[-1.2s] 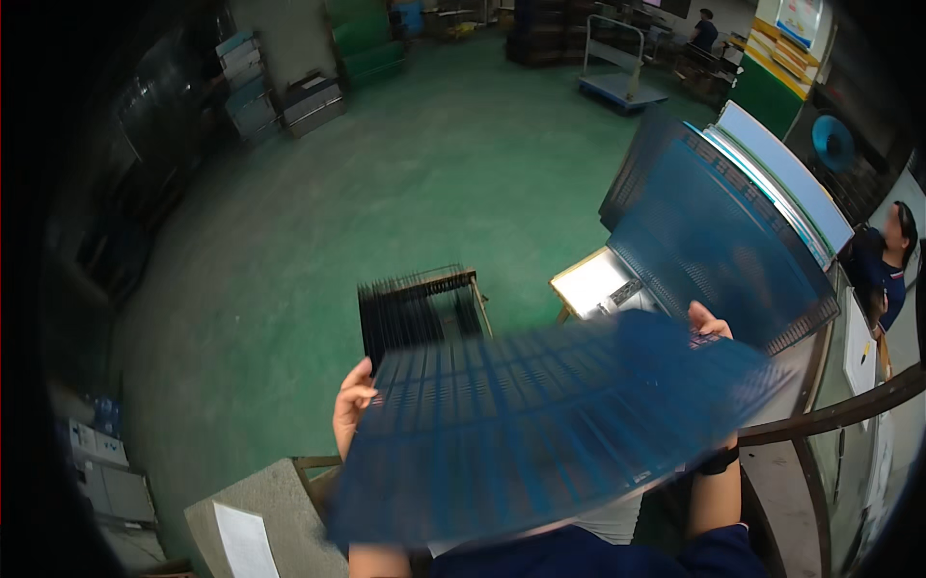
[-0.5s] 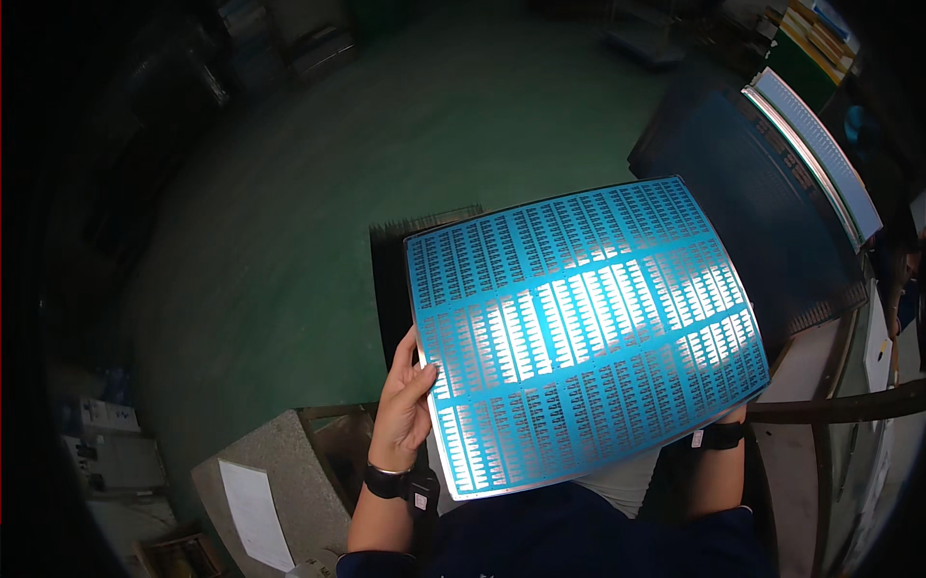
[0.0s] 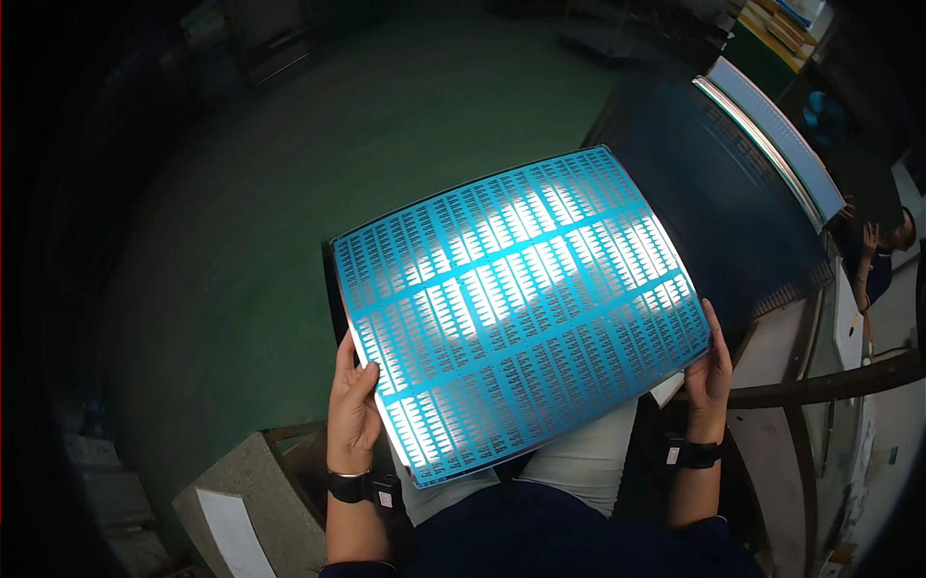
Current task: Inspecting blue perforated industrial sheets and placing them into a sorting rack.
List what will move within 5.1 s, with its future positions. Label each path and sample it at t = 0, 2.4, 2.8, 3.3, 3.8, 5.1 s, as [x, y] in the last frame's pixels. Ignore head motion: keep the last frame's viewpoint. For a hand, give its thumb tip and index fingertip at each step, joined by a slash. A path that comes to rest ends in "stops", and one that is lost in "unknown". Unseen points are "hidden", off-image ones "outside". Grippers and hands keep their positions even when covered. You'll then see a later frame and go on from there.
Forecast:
blue perforated sheet: [518, 311] [506, 232] [433, 263] [422, 258] hidden hidden
left hand: [376, 362]/[363, 323] [486, 385]/[496, 379] [414, 347]/[417, 341] [432, 331]/[423, 320] [425, 337]/[420, 333] [386, 458]/[358, 396]
right hand: [721, 327]/[704, 302] [548, 329]/[544, 318] [466, 318]/[469, 294] [442, 308]/[442, 277] [479, 381]/[472, 361] [624, 423]/[620, 399]

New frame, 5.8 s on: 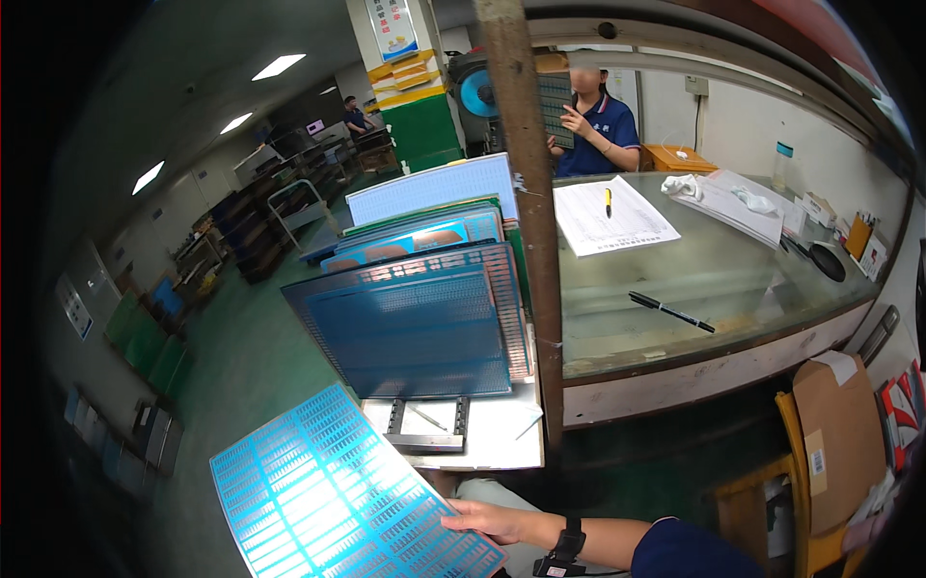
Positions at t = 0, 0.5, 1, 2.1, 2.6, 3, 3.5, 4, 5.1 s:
blue perforated sheet: [336, 499] [293, 469] [337, 487] [407, 497] [404, 498] [386, 497] [368, 503] [410, 542] [312, 508]
left hand: outside outside/[370, 566] outside outside outside outside outside outside outside
right hand: [440, 523]/[419, 513] [427, 523]/[407, 502] [494, 430]/[480, 408] [519, 472]/[505, 453] [509, 458]/[493, 449] [500, 447]/[486, 441] [492, 451]/[480, 443] [499, 453]/[491, 449] [443, 508]/[427, 498]

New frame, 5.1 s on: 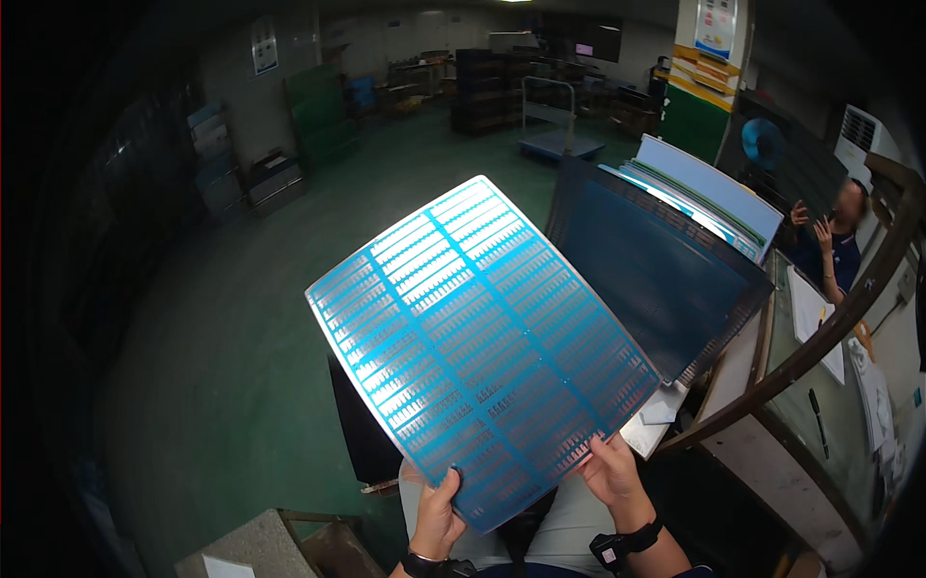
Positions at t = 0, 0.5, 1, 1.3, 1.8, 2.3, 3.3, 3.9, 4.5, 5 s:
blue perforated sheet: [477, 347] [484, 381] [496, 395] [485, 372] [500, 363] [522, 396] [522, 394] [522, 415] [506, 440] [472, 373]
left hand: [450, 469]/[453, 445] [409, 471]/[413, 457] [412, 467]/[417, 457] [354, 461]/[384, 440] [413, 469]/[415, 450] [396, 458]/[404, 446] [387, 456]/[390, 442] [364, 441]/[366, 430] [378, 447]/[391, 428] [445, 472]/[447, 451]
right hand: [601, 434]/[589, 416] [649, 417]/[629, 408] [622, 429]/[607, 417] [596, 428]/[578, 415] [665, 392]/[652, 372] [688, 409]/[670, 393] [670, 427]/[660, 411] [674, 397]/[675, 383] [656, 413]/[633, 411] [595, 439]/[581, 424]

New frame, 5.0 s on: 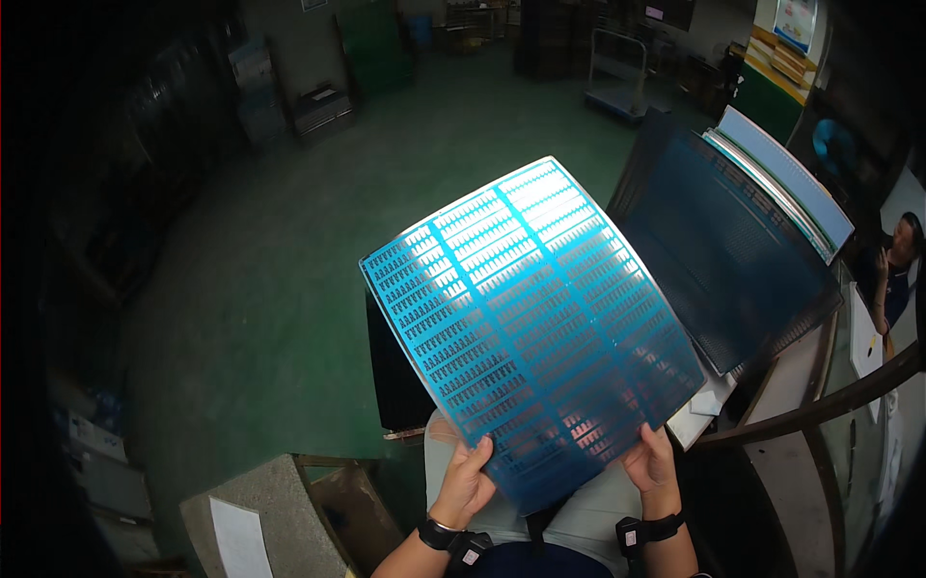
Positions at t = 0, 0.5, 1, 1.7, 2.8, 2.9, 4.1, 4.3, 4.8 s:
blue perforated sheet: [532, 329] [525, 337] [553, 284] [458, 314] hidden hidden hidden hidden hidden
blue perforated sheet: hidden hidden hidden hidden [440, 353] [460, 358] [519, 399] [520, 398] [539, 396]
left hand: [486, 437]/[491, 413] [442, 428]/[449, 412] [445, 380]/[449, 378] [452, 373]/[448, 367] [343, 426]/[355, 410] [351, 435]/[365, 418] [376, 445]/[391, 429] [378, 443]/[387, 427] [380, 436]/[386, 422]
right hand: [649, 424]/[637, 404] [668, 443]/[655, 430] [592, 395]/[592, 398] [486, 381]/[490, 353] [579, 368]/[560, 362] [591, 367]/[568, 358] [686, 414]/[665, 403] stops

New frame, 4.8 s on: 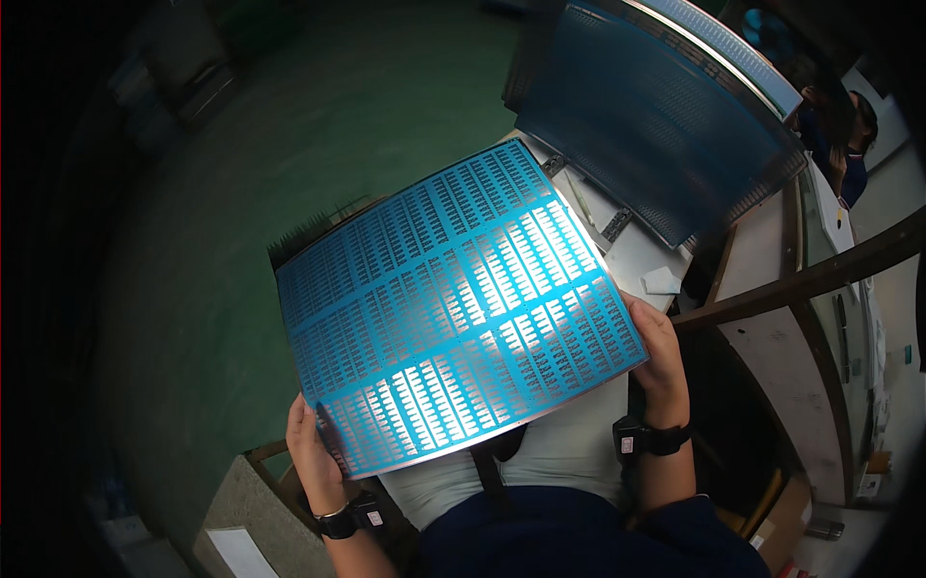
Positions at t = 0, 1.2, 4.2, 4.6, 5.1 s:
blue perforated sheet: [456, 311] [449, 364] [453, 299] [468, 302] [433, 293]
left hand: [305, 406]/[309, 387] [275, 385]/[267, 356] [315, 395]/[318, 376] [311, 392]/[315, 374] [288, 403]/[294, 387]
right hand: [636, 302]/[607, 292] [652, 284]/[629, 263] [661, 306]/[649, 277] [657, 304]/[642, 278] [640, 301]/[620, 282]

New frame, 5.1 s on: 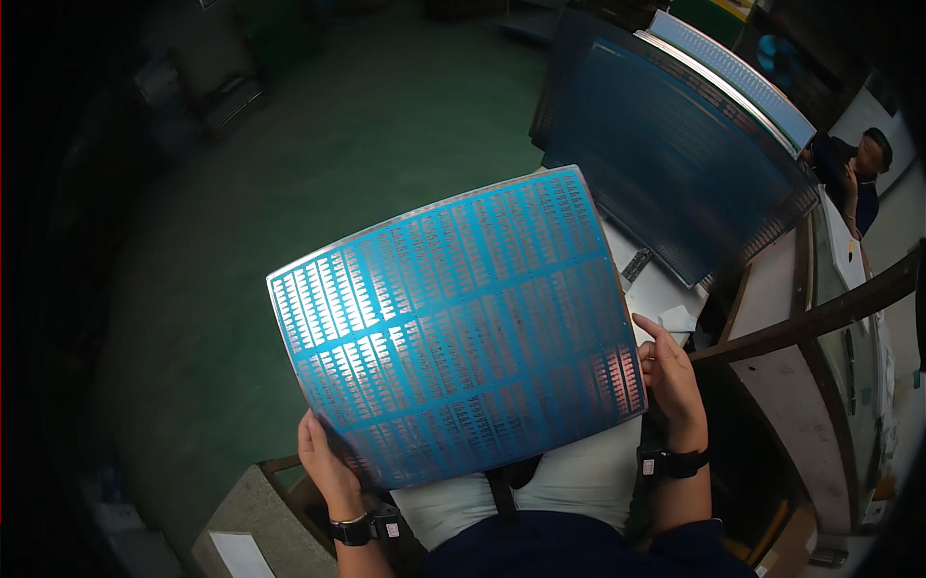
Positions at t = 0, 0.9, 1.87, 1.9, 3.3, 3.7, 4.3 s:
blue perforated sheet: [463, 325] [507, 361] [470, 338] [467, 336] [381, 275] [389, 284] hidden
slotted sorting rack: [323, 287] [323, 287] [323, 287] [323, 287] [323, 287] [324, 268] [306, 258]
left hand: [312, 420]/[318, 404] [355, 427]/[359, 395] [322, 404]/[322, 395] [324, 406]/[324, 397] [459, 405]/[460, 395] [448, 410]/[444, 405] [473, 396]/[464, 388]
right hand: [658, 339]/[639, 320] [687, 312]/[664, 289] [681, 323]/[680, 308] [677, 322]/[677, 311] [423, 322]/[414, 286] [412, 326]/[400, 294] [482, 378]/[468, 366]

